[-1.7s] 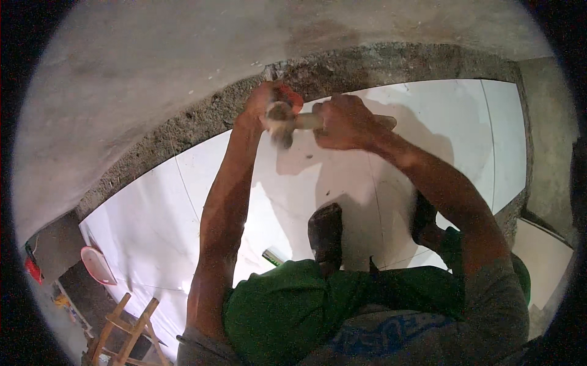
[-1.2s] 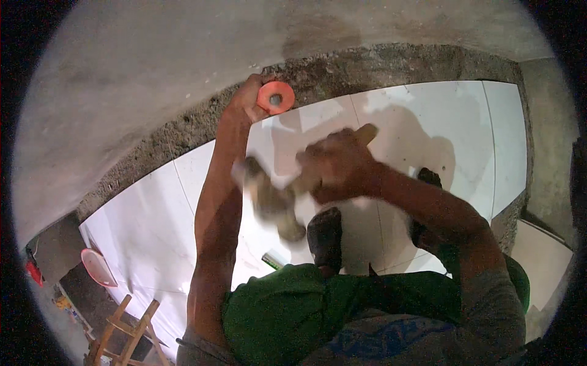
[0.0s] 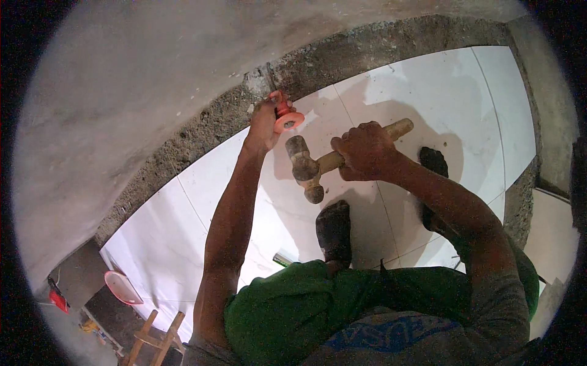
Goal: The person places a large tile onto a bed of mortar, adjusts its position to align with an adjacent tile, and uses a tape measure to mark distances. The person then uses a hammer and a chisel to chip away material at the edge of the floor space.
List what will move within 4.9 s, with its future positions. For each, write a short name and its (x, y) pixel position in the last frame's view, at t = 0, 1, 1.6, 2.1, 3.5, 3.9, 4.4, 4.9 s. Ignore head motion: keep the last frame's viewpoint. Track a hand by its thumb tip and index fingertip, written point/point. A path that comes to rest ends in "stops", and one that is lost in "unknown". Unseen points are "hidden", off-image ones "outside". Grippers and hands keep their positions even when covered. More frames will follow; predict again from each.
wooden-handled ball-peen hammer: (328, 162) (323, 143) (327, 147) (325, 163) (344, 179) (343, 169) (330, 143) (331, 158)
chisel with orange hand guard: (281, 104) (286, 101) (286, 100) (288, 97) (293, 91) (298, 99) (296, 97) (290, 92)
left hand: (279, 95)/(287, 97) (286, 97)/(291, 99) (279, 90)/(288, 93) (284, 89)/(291, 91) (287, 83)/(294, 85) (294, 93)/(302, 94) (293, 91)/(298, 94) (284, 84)/(292, 85)
right hand: (344, 163)/(344, 147) (340, 155)/(338, 142) (350, 158)/(344, 147) (345, 157)/(341, 141) (358, 155)/(355, 144) (363, 162)/(359, 150) (348, 142)/(344, 129) (354, 158)/(350, 143)

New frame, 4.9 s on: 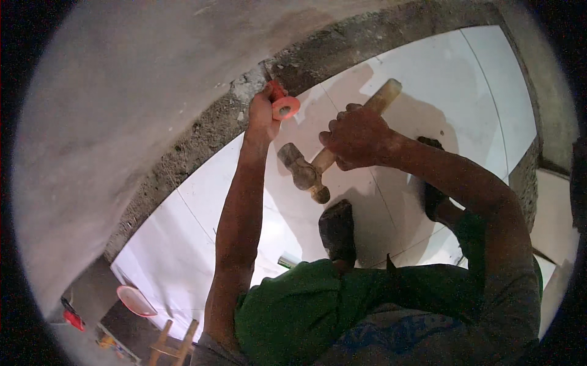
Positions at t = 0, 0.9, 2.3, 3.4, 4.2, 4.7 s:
wooden-handled ball-peen hammer: (324, 159) (377, 94) (375, 148) (339, 116) (358, 130) (376, 104)
chisel with orange hand guard: (279, 95) (299, 112) (321, 82) (314, 72) (333, 65) (334, 57)
left hand: (271, 87)/(280, 88) (303, 101)/(303, 105) (327, 76)/(323, 81) (324, 67)/(324, 77) (333, 50)/(337, 58) (335, 44)/(339, 52)
right hand: (347, 156)/(342, 142) (386, 120)/(390, 117) (357, 139)/(360, 145) (328, 117)/(330, 128) (345, 130)/(347, 128) (376, 105)/(383, 102)

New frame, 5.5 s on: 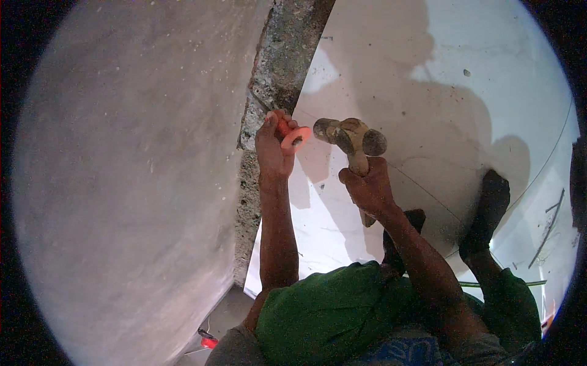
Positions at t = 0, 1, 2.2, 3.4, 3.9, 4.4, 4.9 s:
wooden-handled ball-peen hammer: (358, 159) (323, 139) (322, 148) (320, 178) (295, 178) (351, 173) (344, 215)
chisel with orange hand guard: (282, 125) (281, 109) (276, 113) (273, 156) (277, 187) (274, 179) (273, 175)
left hand: (273, 116)/(283, 117) (271, 103)/(283, 106) (266, 109)/(278, 110) (260, 150)/(273, 150) (266, 182)/(275, 179) (264, 176)/(275, 169) (262, 173)/(270, 165)
right hand: (345, 176)/(351, 181) (321, 158)/(328, 168) (316, 165)/(322, 174) (311, 200)/(319, 201) (314, 179)/(311, 155) (366, 165)/(353, 149) (348, 199)/(337, 190)

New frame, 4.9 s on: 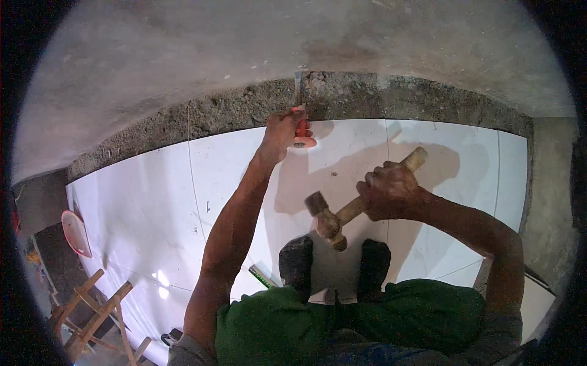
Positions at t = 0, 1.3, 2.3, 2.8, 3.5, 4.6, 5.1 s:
wooden-handled ball-peen hammer: (349, 211) (339, 173) (346, 150) (326, 186) (325, 140) (311, 244) (349, 190)
chisel with orange hand guard: (300, 123) (308, 115) (307, 112) (307, 107) (301, 104) (290, 99) (293, 110)
left hand: (299, 111)/(306, 114) (309, 104)/(313, 115) (309, 104)/(309, 113) (305, 91)/(310, 96) (300, 96)/(302, 103) (288, 79)/(293, 88) (295, 99)/(299, 103)
right hand: (369, 203)/(370, 191) (365, 188)/(364, 168) (362, 185)/(358, 168) (359, 186)/(358, 167) (345, 174)/(348, 165) (322, 207)/(319, 188) (367, 199)/(371, 192)

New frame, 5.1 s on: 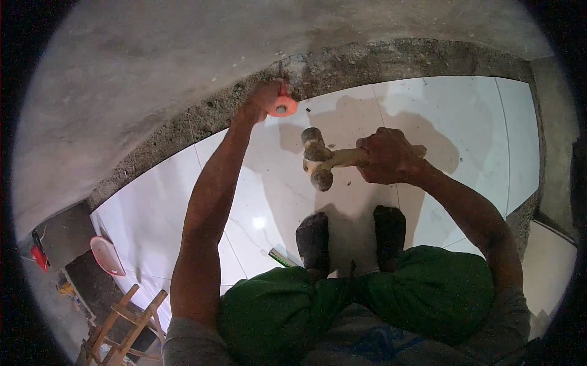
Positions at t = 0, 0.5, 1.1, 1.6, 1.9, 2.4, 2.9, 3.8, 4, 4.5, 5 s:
wooden-handled ball-peen hammer: (345, 157) (353, 158) (332, 147) (334, 207) (324, 180) (335, 173) (319, 125) (351, 160) (353, 159) (365, 159) (363, 163)
chisel with orange hand guard: (282, 95) (288, 102) (296, 96) (295, 98) (296, 96) (294, 93) (289, 86) (285, 83) (291, 79) (295, 92) (304, 100)
left hand: (281, 84)/(286, 88) (293, 96)/(294, 99) (293, 88)/(300, 101) (298, 94)/(301, 97) (292, 86)/(298, 97) (291, 83)/(298, 91) (293, 83)/(295, 87) (272, 73)/(284, 71) (278, 68)/(289, 63) (290, 85)/(300, 89) (307, 96)/(308, 100)
right hand: (364, 164)/(368, 156) (373, 159)/(376, 151) (351, 151)/(349, 137) (349, 182)/(348, 174) (346, 169)/(346, 157) (354, 158)/(344, 142) (343, 140)/(342, 125) (369, 165)/(373, 159) (369, 170)/(374, 166) (375, 171)/(383, 166) (376, 179)/(382, 172)

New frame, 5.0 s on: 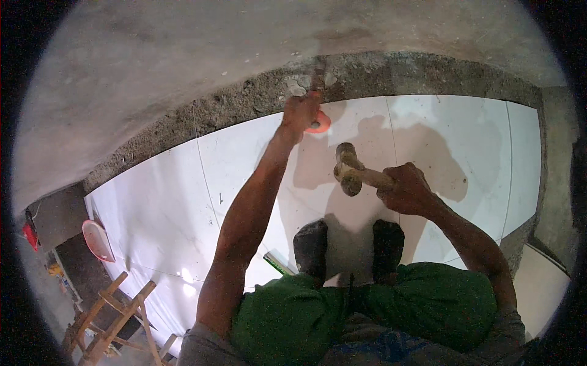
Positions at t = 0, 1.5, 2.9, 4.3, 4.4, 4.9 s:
wooden-handled ball-peen hammer: (370, 177) (327, 138) (380, 185) (391, 192) stops
chisel with orange hand guard: (316, 104) (300, 100) (306, 102) (306, 104) (304, 105) (325, 107)
left hand: (319, 101)/(319, 105) (296, 91)/(300, 96) (307, 96)/(310, 102) (308, 100)/(306, 100) (308, 104)/(304, 110) (326, 97)/(325, 109)
right hand: (381, 194)/(388, 187) (343, 153)/(347, 137) (397, 190)/(399, 177) (412, 195)/(416, 183) stops

